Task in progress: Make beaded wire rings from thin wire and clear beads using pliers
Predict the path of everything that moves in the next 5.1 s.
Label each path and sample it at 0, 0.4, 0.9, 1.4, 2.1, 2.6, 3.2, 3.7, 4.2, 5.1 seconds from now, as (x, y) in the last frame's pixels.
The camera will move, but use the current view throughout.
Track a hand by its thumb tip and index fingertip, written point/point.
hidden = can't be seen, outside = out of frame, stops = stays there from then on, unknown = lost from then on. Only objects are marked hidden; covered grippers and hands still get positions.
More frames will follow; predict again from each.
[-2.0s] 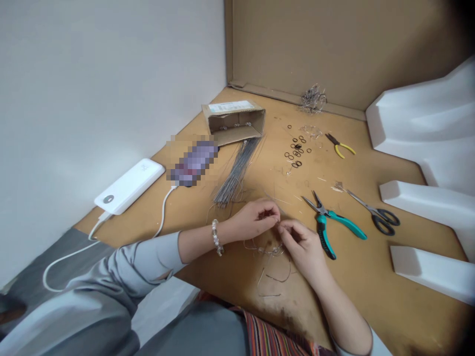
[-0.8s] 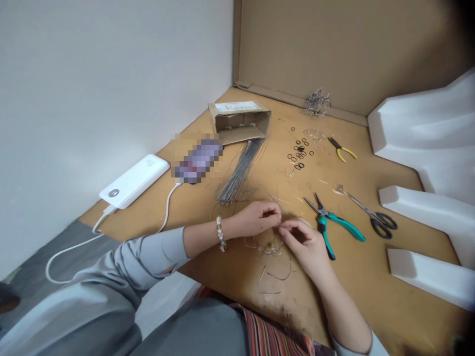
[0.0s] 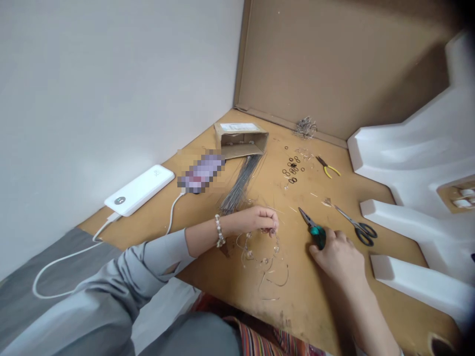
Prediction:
teal-handled needle-nose pliers: (316, 232) (320, 253) (316, 259) (316, 261) (313, 270) (321, 264) (297, 230) (295, 232) (296, 228) (323, 255)
wire ring with clear beads: (260, 246) (258, 245) (262, 250) (262, 250) (262, 249) (265, 245) (270, 241) (273, 243) (272, 244) (269, 246)
left hand: (278, 227)/(274, 233) (273, 226)/(272, 233) (276, 233)/(273, 239) (274, 234)/(272, 239) (274, 236)/(273, 239) (278, 228)/(276, 235) (282, 231)/(280, 234) (283, 240)/(285, 239) (281, 237)/(283, 242) (283, 231)/(281, 239)
right hand: (319, 241)/(325, 233) (327, 267)/(313, 246) (328, 272)/(314, 249) (329, 271)/(315, 252) (327, 288)/(316, 284) (326, 279)/(315, 271) (283, 241)/(286, 234) (284, 242)/(287, 237) (283, 240)/(287, 236) (333, 266)/(326, 251)

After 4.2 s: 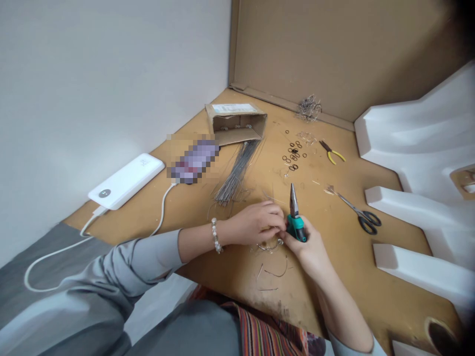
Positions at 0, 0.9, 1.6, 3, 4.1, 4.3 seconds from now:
teal-handled needle-nose pliers: (296, 221) (324, 246) (317, 248) (314, 252) (294, 217) (294, 217)
left hand: (279, 230)/(282, 234) (282, 223)/(280, 231) (282, 224)/(279, 231) (283, 220)/(281, 229) stops
right hand: (282, 232)/(286, 228) (334, 257)/(327, 242) (328, 255)/(324, 244) (321, 262)/(321, 255) (282, 227)/(286, 221) (282, 225)/(286, 220)

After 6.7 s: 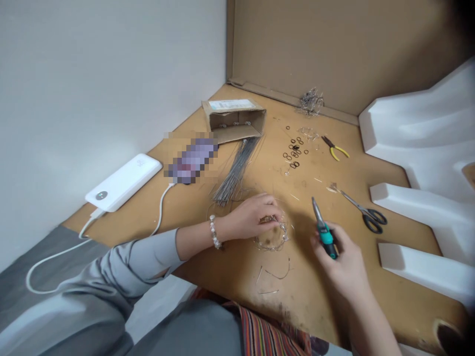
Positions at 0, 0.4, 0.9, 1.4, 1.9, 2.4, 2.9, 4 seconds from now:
teal-handled needle-nose pliers: (324, 233) (319, 254) (322, 251) (321, 251) (350, 254) (330, 253) (330, 258) (333, 257)
wire ring with clear beads: (272, 232) (272, 233) (273, 234) (272, 234) (272, 246) stops
left hand: (279, 222)/(278, 223) (279, 221)/(277, 222) (279, 222)/(278, 223) (280, 225)/(278, 226) (281, 235)/(283, 237) stops
right hand: (313, 239)/(314, 228) (324, 264)/(325, 253) (336, 264)/(337, 258) (345, 264)/(343, 265) (372, 268)/(357, 247) (360, 270)/(351, 266) (366, 279)/(352, 271) (367, 274)/(352, 267)

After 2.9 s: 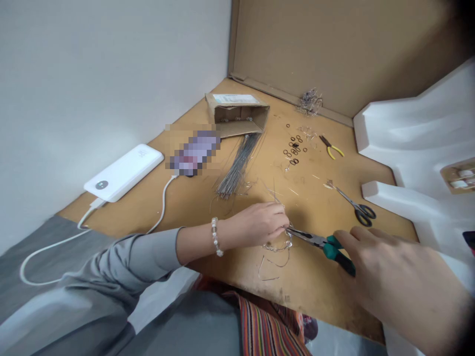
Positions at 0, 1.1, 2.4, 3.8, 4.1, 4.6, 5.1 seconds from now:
teal-handled needle-nose pliers: (329, 246) (330, 246) (309, 213) (313, 210) stops
wire ring with clear beads: (276, 237) (275, 239) (275, 221) (279, 224) stops
left hand: (286, 228)/(282, 229) (283, 228)/(284, 230) (277, 210)/(277, 209) (273, 214)/(274, 214) (278, 211)/(278, 212) (265, 219)/(263, 219) (270, 218)/(265, 220)
right hand: (361, 262)/(349, 256) (361, 259)/(348, 253) (306, 216)/(313, 206) (291, 215)/(285, 214) (289, 217)/(285, 207) (291, 217)/(286, 211) (291, 217)/(286, 211)

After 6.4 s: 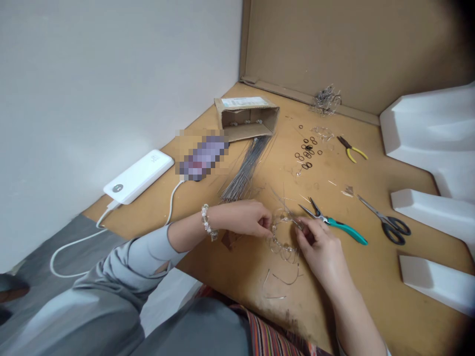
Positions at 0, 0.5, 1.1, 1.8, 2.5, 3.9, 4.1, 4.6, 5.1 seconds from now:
left hand: (272, 237)/(264, 236) (270, 232)/(272, 234) (269, 231)/(270, 234) (270, 232)/(270, 232) (274, 232)/(285, 219) (277, 242)/(291, 220) (277, 243)/(292, 219) stops

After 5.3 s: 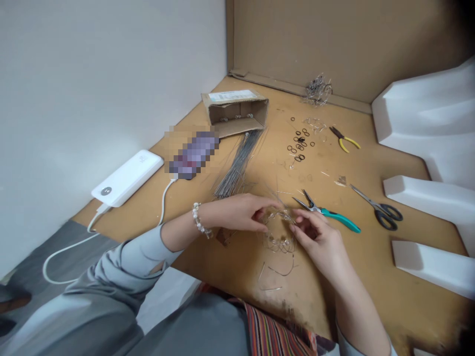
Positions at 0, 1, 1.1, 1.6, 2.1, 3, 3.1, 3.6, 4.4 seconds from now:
wire ring with clear beads: (280, 229) (277, 215) (274, 216) (280, 215) (277, 217) stops
left hand: (269, 232)/(284, 211) (271, 228)/(280, 200) (271, 230)/(280, 200) (273, 225)/(275, 204) (268, 234)/(278, 200) (248, 181)/(249, 186) (254, 181)/(255, 186) (289, 189)/(289, 191) (314, 177)/(308, 181)
right hand: (293, 225)/(292, 213) (290, 210)/(286, 202) (290, 211)/(286, 201) (309, 209)/(303, 197) (336, 207)/(333, 195) (339, 220)/(329, 209) (339, 220)/(328, 209) (343, 222)/(330, 214) (325, 183)/(318, 188)

